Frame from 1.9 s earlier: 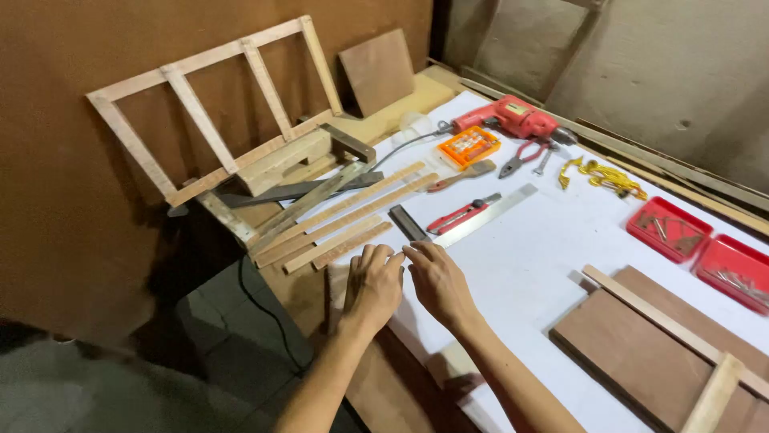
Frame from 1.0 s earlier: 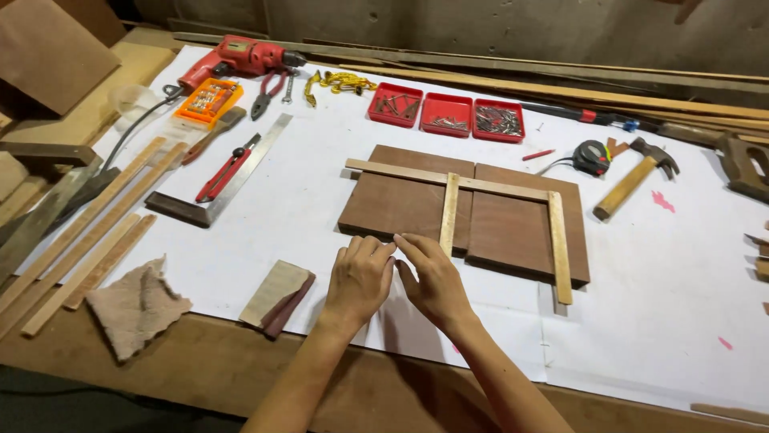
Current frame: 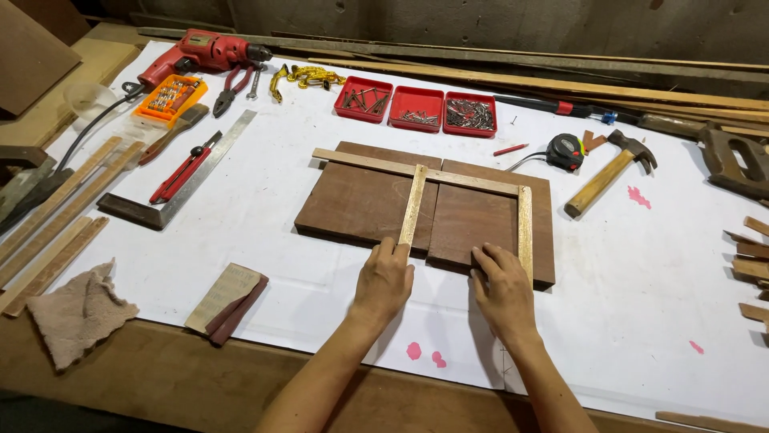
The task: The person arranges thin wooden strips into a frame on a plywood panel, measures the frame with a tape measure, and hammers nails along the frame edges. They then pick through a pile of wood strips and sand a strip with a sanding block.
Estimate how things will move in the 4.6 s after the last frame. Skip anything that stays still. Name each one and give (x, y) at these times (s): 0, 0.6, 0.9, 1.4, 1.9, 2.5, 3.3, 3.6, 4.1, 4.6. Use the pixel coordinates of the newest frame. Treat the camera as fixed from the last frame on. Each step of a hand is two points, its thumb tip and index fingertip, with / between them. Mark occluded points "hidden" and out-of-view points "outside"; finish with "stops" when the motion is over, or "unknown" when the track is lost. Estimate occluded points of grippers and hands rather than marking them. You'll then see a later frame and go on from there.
black and yellow tape measure: (565, 150) (565, 150) (565, 150) (565, 150) (575, 157) (576, 156) (550, 173) (503, 245) (474, 297) (454, 293)
left hand: (405, 266)/(403, 253) (399, 259)/(394, 243) (427, 239)/(426, 223) (550, 174)/(553, 157) (571, 167)/(589, 125) (564, 164)/(581, 129) (543, 190)/(554, 135) (502, 265)/(503, 215) (467, 320)/(468, 272) (442, 304)/(438, 256)
right hand: (472, 274)/(477, 250) (421, 266)/(422, 241) (446, 244)/(446, 219) (558, 178)/(566, 161) (575, 169)/(604, 135) (579, 167)/(600, 136) (565, 191)/(576, 147) (517, 269)/(521, 221) (485, 322)/(484, 278) (447, 307)/(446, 253)

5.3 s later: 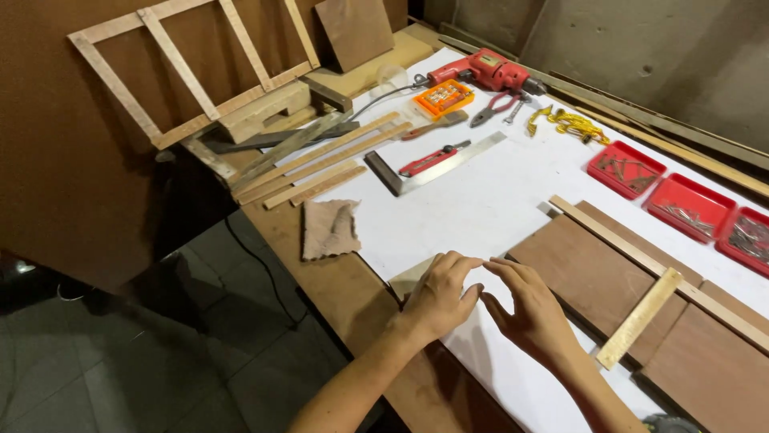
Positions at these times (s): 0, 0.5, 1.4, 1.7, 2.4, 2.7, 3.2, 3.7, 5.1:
short pale wooden strip: (310, 183) (310, 183) (324, 195) (326, 196) (410, 200) (487, 224) (633, 315) (747, 432) outside
left hand: (478, 287)/(480, 262) (375, 243)/(372, 225) (306, 216)/(310, 210) (301, 213)/(312, 203) (384, 209)/(398, 193) (459, 225)/(472, 216) (600, 308)/(614, 295) (728, 410)/(725, 405) (745, 410)/(742, 417)
right hand: (483, 299)/(486, 263) (383, 249)/(375, 224) (345, 195)/(326, 188) (332, 191)/(328, 186) (420, 198)/(416, 193) (499, 228)/(493, 216) (644, 329)/(642, 310) outside outside

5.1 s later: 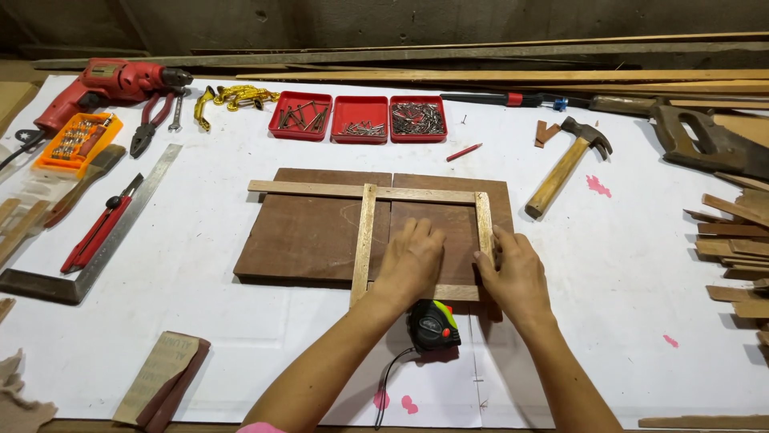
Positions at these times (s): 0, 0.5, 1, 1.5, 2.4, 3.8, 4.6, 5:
black and yellow tape measure: (433, 326) (433, 326) (433, 326) (433, 326) (433, 326) (438, 321) (461, 283) (454, 296)
short pale wooden strip: (437, 292) (437, 292) (437, 292) (433, 281) (415, 274) (449, 265) stops
left hand: (426, 248)/(430, 253) (444, 238)/(457, 213) (431, 226)/(436, 213) (375, 282)/(376, 264) (358, 275)/(366, 266) (449, 330)/(444, 292) (460, 260)/(468, 268) (454, 250)/(465, 269)
right hand: (477, 256)/(497, 231) (474, 244)/(488, 224) (467, 234)/(489, 208) (407, 289)/(403, 273) (389, 276)/(392, 263) (474, 299)/(467, 257) (492, 282)/(480, 259) (484, 279)/(472, 266)

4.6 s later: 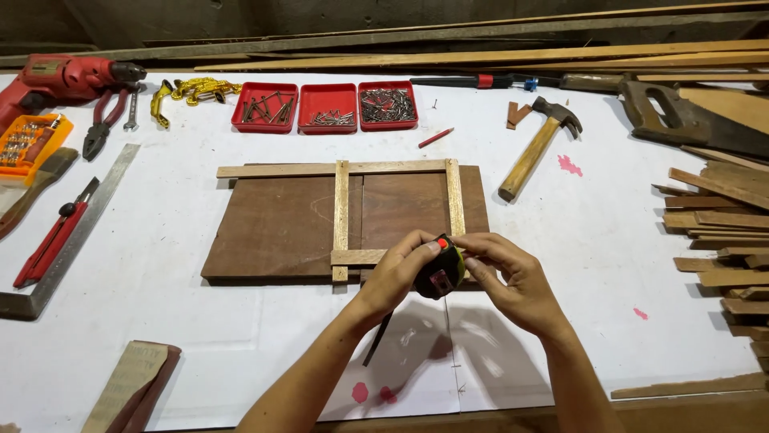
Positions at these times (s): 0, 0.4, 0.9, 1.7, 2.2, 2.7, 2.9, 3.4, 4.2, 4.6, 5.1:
black and yellow tape measure: (439, 267) (432, 280) (424, 267) (412, 260) (405, 258) (411, 263) (412, 266) (414, 267) (417, 266) (416, 268) (393, 271)
left hand: (434, 244)/(444, 252) (427, 234)/(440, 252) (435, 297)/(436, 249) (422, 263)/(416, 252) (422, 258)/(425, 254) (427, 289)/(415, 264) (428, 291)/(417, 263) (428, 292)/(417, 256) (428, 291)/(420, 262) (425, 291)/(418, 261) (405, 292)/(398, 264)
right hand: (467, 264)/(454, 242) (460, 261)/(447, 249) (459, 251)/(450, 253) (445, 262)/(443, 240) (459, 263)/(454, 255) (467, 268)/(471, 253) (469, 271)/(474, 256) (472, 270)/(477, 265) (451, 283)/(453, 266) (459, 281)/(455, 265) (458, 279)/(455, 263)

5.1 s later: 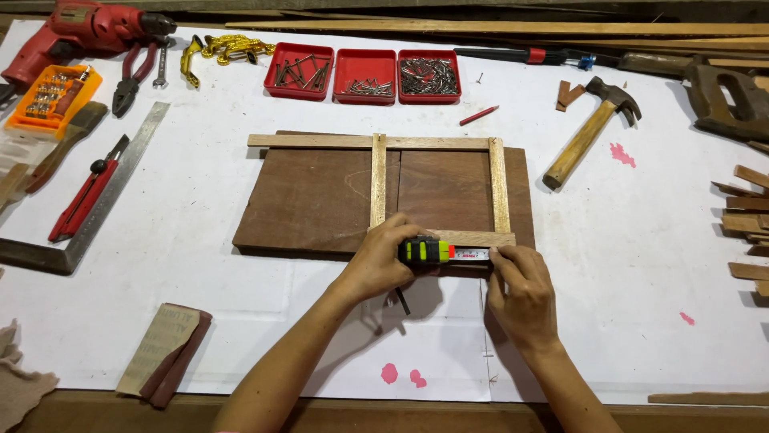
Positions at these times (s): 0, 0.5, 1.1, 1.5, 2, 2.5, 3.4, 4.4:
black and yellow tape measure: (424, 251) (409, 254) (395, 250) (373, 252) (357, 249) (351, 248) (338, 246) (343, 248)
left hand: (438, 276)/(432, 246) (418, 272)/(420, 245) (410, 273)/(403, 240) (389, 273)/(382, 243) (373, 271)/(366, 241) (365, 269)/(365, 239) (351, 263)/(346, 241) (355, 267)/(349, 244)
right hand: (494, 268)/(492, 251) (496, 267)/(492, 248) (485, 272)/(477, 245) (447, 287)/(441, 248) (443, 288)/(445, 246) (430, 288)/(447, 243) (390, 291)/(384, 239) (445, 262)/(413, 237)

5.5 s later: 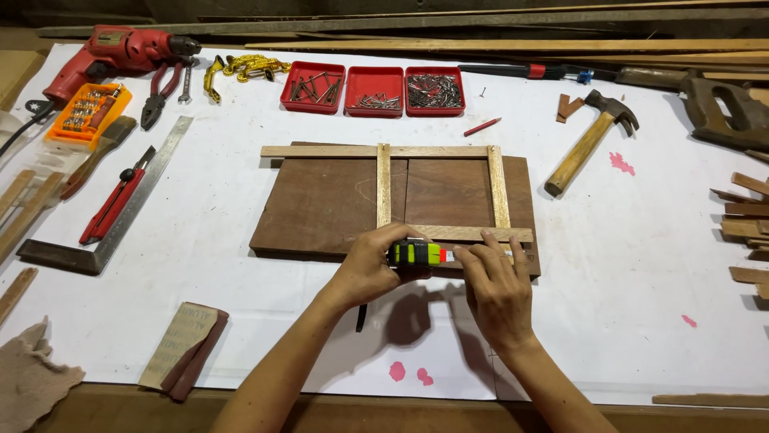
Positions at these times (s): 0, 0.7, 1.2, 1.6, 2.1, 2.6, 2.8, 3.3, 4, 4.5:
black and yellow tape measure: (416, 255) (454, 267) (505, 254) (553, 235) (583, 155) (566, 115) (556, 122) (556, 125) stops
short pale wooden strip: (464, 233) (464, 233) (464, 233) (464, 233) (464, 233) (464, 233) (464, 233) (464, 233) (462, 235) (451, 242)
left hand: (433, 278)/(427, 247) (471, 294)/(463, 263) (517, 279)/(499, 238) (555, 256)/(551, 212) (590, 190)/(580, 129) (565, 139)/(557, 94) (554, 143)/(545, 105) (547, 138)/(546, 96) (442, 235)/(443, 213) (420, 249)/(431, 233)
right hand: (465, 263)/(459, 248) (478, 285)/(477, 265) (522, 285)/(528, 256) (567, 261)/(577, 233) (601, 179)/(610, 152) (582, 134)/(591, 111) (574, 135)/(580, 117) (568, 140)/(575, 120) (497, 257)/(498, 219) (492, 261)/(485, 238)

